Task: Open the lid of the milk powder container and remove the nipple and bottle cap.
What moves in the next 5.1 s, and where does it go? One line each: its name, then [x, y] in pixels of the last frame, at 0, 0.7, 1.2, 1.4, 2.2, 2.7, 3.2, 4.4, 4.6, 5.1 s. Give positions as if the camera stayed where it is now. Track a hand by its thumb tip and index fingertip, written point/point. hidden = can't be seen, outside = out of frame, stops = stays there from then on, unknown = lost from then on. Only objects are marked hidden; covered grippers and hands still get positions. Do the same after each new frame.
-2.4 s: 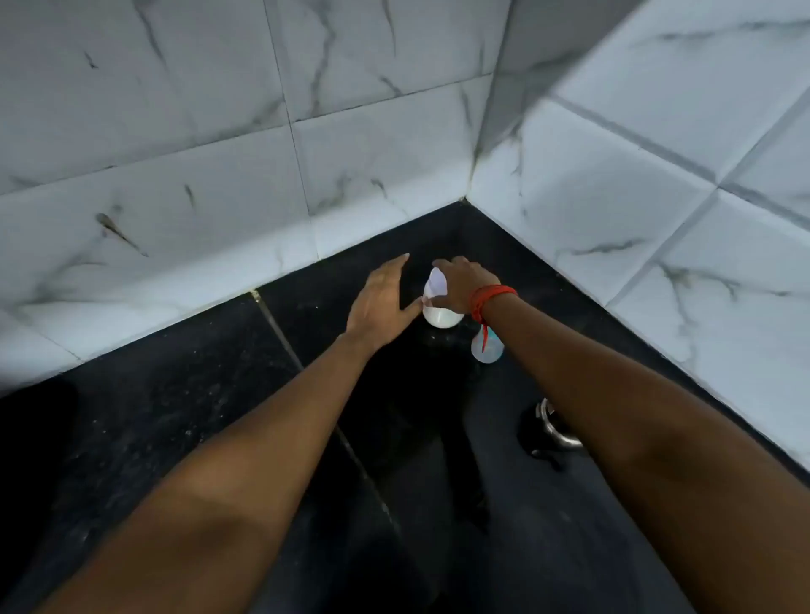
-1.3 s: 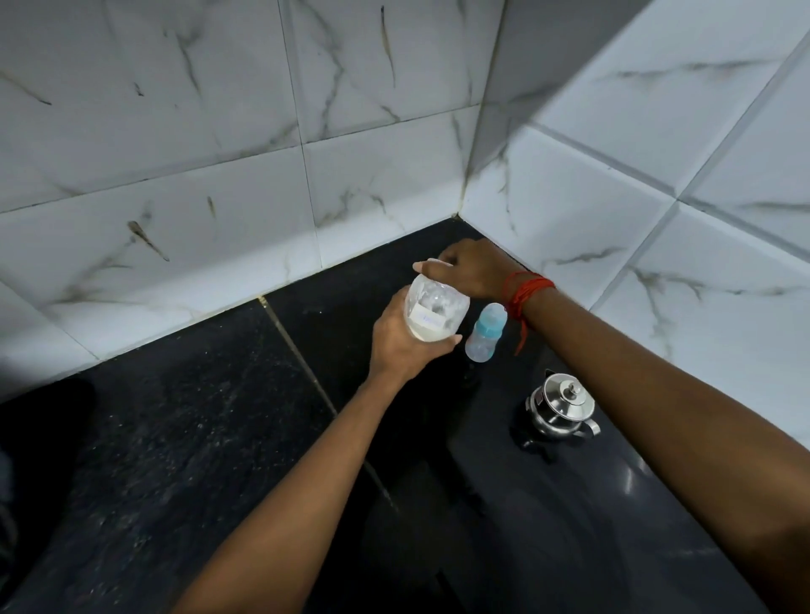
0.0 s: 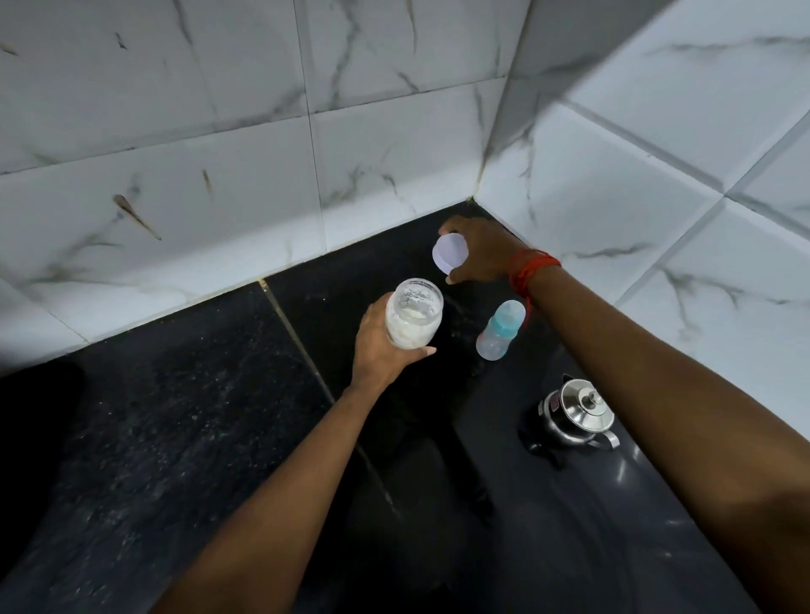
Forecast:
glass jar of milk powder: [414, 315] [403, 330] stops
lavender jar lid: [449, 253] [432, 300] [441, 302] stops
translucent baby bottle: [495, 341] [495, 341] [493, 342] [482, 351] [476, 390] [463, 374] [448, 363] [483, 379] [476, 369] [472, 361]
clear bottle cap: [510, 314] [510, 314] [503, 320] [501, 322] [511, 346] [517, 311] [497, 336] hidden hidden hidden
bottle nipple with turquoise ring: [504, 325] [503, 322] [502, 319] [494, 336] [499, 370] [482, 343] [469, 336] [523, 354] [513, 357] [507, 352]
left hand: [438, 353]/[399, 301] [427, 361]/[388, 312] [416, 388]/[404, 379] [457, 397]/[444, 367] [492, 415]/[490, 381] [476, 393]/[478, 364] [471, 379]/[460, 349] [502, 410]/[498, 376] [499, 400]/[489, 361] [496, 391]/[478, 352]
right hand: [446, 284]/[446, 236] [432, 319]/[435, 277] [487, 332]/[508, 315] [490, 346]/[498, 327] [498, 361]/[497, 350] [529, 327]/[508, 294] [499, 343]/[500, 327] [489, 350]/[520, 361] [508, 361]/[504, 323] [488, 348]/[515, 333]

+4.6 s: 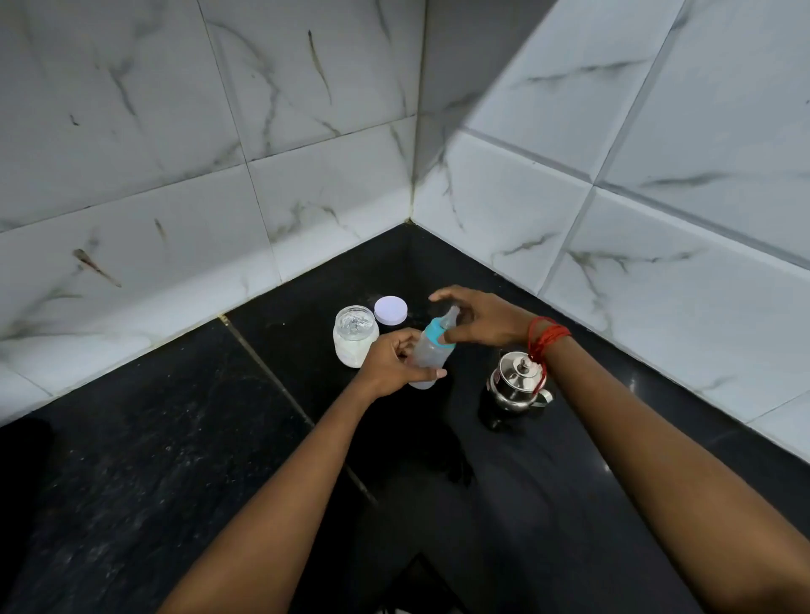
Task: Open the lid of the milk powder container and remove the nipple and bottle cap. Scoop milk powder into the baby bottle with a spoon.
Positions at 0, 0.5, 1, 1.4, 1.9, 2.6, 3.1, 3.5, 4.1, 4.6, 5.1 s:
bottle nipple with turquoise ring: [439, 329] [436, 328] [460, 308] [455, 310] [414, 318] [410, 329] stops
pale green measuring spoon: hidden hidden hidden hidden hidden hidden [367, 348] [368, 340] [370, 328] [352, 326] [358, 342]
left hand: [441, 375]/[429, 344] [439, 369]/[420, 340] [440, 368]/[428, 337] [436, 380]/[421, 349] [382, 383]/[380, 368] [375, 360]/[346, 319] [369, 359]/[342, 312] [372, 365]/[350, 315] [374, 364]/[341, 314] [372, 353]/[334, 308] [373, 353]/[337, 308]
right hand: [438, 336]/[433, 307] [422, 329]/[446, 316] [455, 326]/[457, 299] [454, 328]/[453, 302] [416, 327]/[418, 306] [395, 307]/[392, 298] [375, 347]/[362, 341] [375, 354]/[375, 362] [393, 333]/[379, 323] [391, 341]/[377, 341] [391, 365]/[378, 353]

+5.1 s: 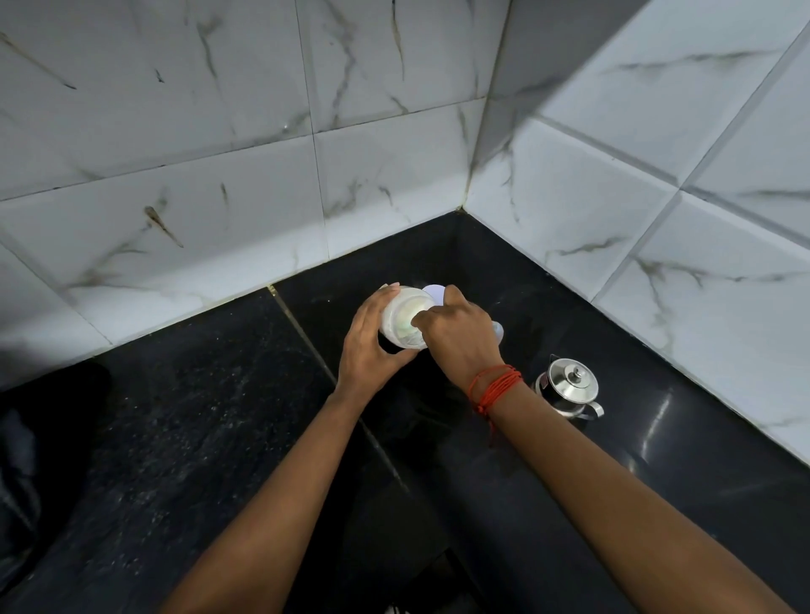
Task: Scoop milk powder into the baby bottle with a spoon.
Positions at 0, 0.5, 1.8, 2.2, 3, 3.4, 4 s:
glass jar of milk powder: [404, 318] [410, 333] stops
translucent baby bottle: [463, 359] [463, 359] [463, 359] [463, 359] [470, 356] [487, 349] [494, 350]
pale green measuring spoon: [410, 329] [428, 329] [443, 316] [478, 314] [536, 340] stops
left hand: [425, 343]/[394, 292] [429, 365]/[399, 310] [431, 358]/[399, 316] [423, 368]/[381, 342] [488, 375]/[472, 350] [507, 371]/[484, 343] [515, 370]/[490, 341]
right hand: [442, 357]/[430, 344] [448, 326]/[440, 319] [471, 328]/[466, 321] [507, 329]/[502, 324] [568, 356]/[563, 351] [574, 354]/[570, 349] [560, 348]/[552, 340]

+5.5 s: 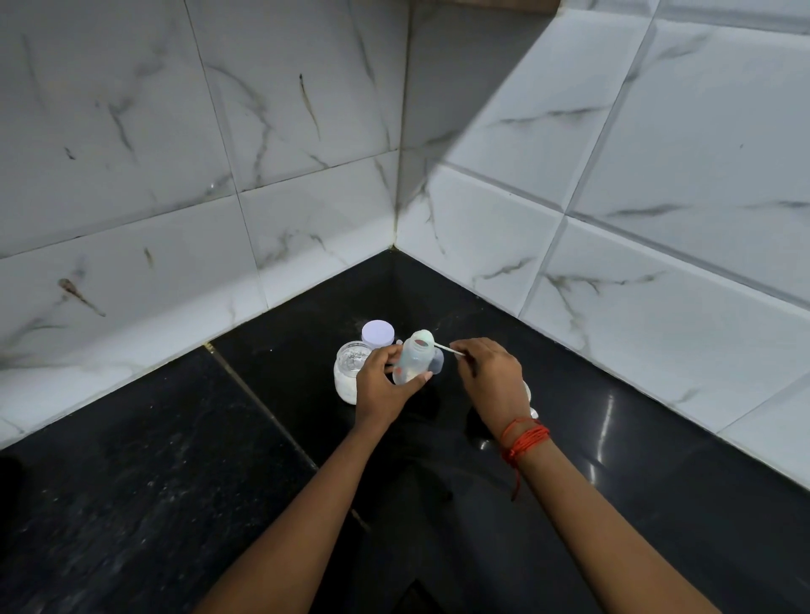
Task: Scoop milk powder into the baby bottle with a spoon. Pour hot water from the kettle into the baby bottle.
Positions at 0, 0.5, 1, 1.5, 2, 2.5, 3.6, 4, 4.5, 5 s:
translucent baby bottle: [414, 358] [413, 358] [413, 356] [416, 356] [420, 357] [421, 359] [418, 372] [437, 378] [445, 377] [469, 364]
pale green measuring spoon: [440, 346] [436, 330] [437, 337] [439, 343] [445, 339] [442, 344] [359, 363] stops
small steel kettle: [525, 396] [525, 396] [525, 396] [525, 396] [525, 396] [525, 396] [525, 396] [525, 396] [524, 398] [582, 344]
left hand: [428, 375]/[403, 354] [428, 374]/[404, 352] [426, 372]/[401, 350] [430, 370]/[402, 350] [434, 372]/[406, 351] [435, 372]/[408, 352] [429, 392]/[409, 372] [445, 399]/[428, 374] [451, 399]/[435, 371] [477, 385]/[460, 358]
right hand: [463, 356]/[454, 348] [463, 350]/[464, 351] [461, 351]/[456, 352] [460, 353]/[458, 356] [467, 352]/[463, 353] [463, 355]/[459, 355] [472, 315]/[476, 316] [517, 402]/[538, 426] [526, 393]/[537, 416] [576, 324]/[594, 347]

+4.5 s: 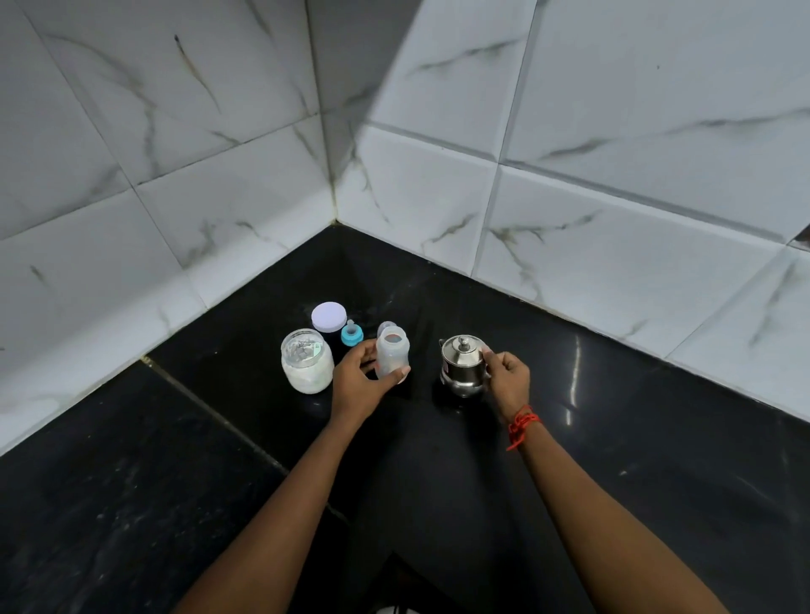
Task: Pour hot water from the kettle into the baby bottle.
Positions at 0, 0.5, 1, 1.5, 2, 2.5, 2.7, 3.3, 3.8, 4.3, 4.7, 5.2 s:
translucent baby bottle: [392, 353] [414, 335] [426, 338] [430, 345] [434, 352] [435, 357] [436, 359] [425, 356] [436, 353] [444, 360] [437, 355] [437, 355]
small steel kettle: [464, 365] [498, 305] [493, 316] [489, 326] [490, 331] [495, 334] [497, 333] stops
left hand: [404, 373]/[384, 347] [428, 355]/[407, 330] [439, 359]/[419, 333] [444, 363]/[423, 338] [449, 370]/[428, 347] [450, 375]/[425, 352] [451, 378]/[427, 355] [440, 375]/[419, 351] [451, 370]/[429, 346] [459, 378]/[438, 356] [452, 374]/[430, 350] [451, 375]/[431, 347]
right hand: [480, 353]/[492, 374] [514, 279]/[533, 299] [496, 279]/[519, 297] [483, 286]/[510, 304] [483, 293]/[505, 307] stops

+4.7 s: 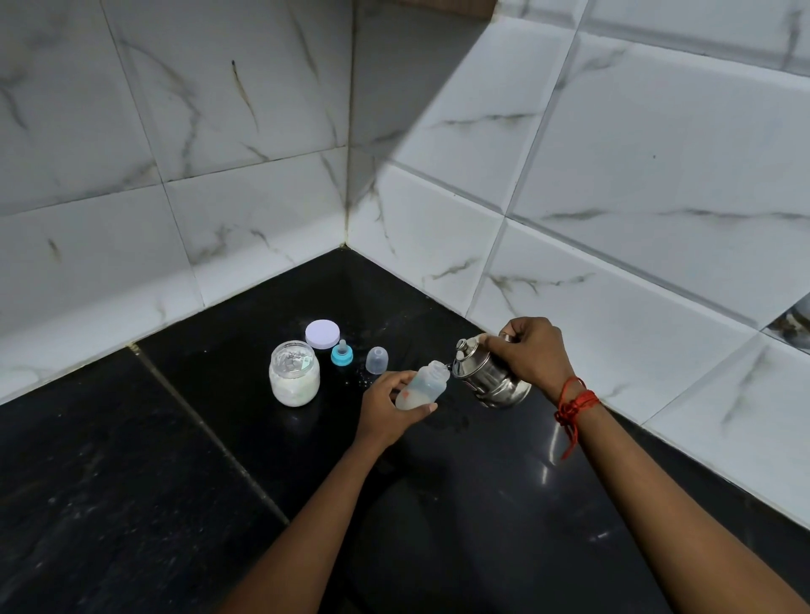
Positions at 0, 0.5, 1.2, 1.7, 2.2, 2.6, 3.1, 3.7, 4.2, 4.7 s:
translucent baby bottle: [423, 386] [422, 387] [423, 391] [425, 394] [428, 392] [431, 391] [432, 396] [438, 395] [440, 398] [443, 400]
small steel kettle: [491, 372] [486, 371] [507, 361] [522, 340] [528, 336] [532, 333] [536, 338] [543, 348] [546, 351] [552, 352]
left hand: [434, 407]/[416, 381] [433, 408]/[418, 378] [435, 413]/[417, 385] [437, 417]/[418, 389] [438, 414]/[422, 384] [441, 414]/[423, 383] [442, 419]/[425, 387] [447, 419]/[432, 387] [449, 422]/[433, 389] [452, 425]/[435, 393]
right hand: [483, 336]/[502, 353] [477, 335]/[498, 352] [497, 325]/[518, 336] [512, 301]/[533, 312] [517, 293]/[541, 304] [519, 290]/[544, 299] [522, 294]/[546, 304] [527, 300]/[554, 311] [532, 305]/[557, 316] [537, 305]/[560, 315]

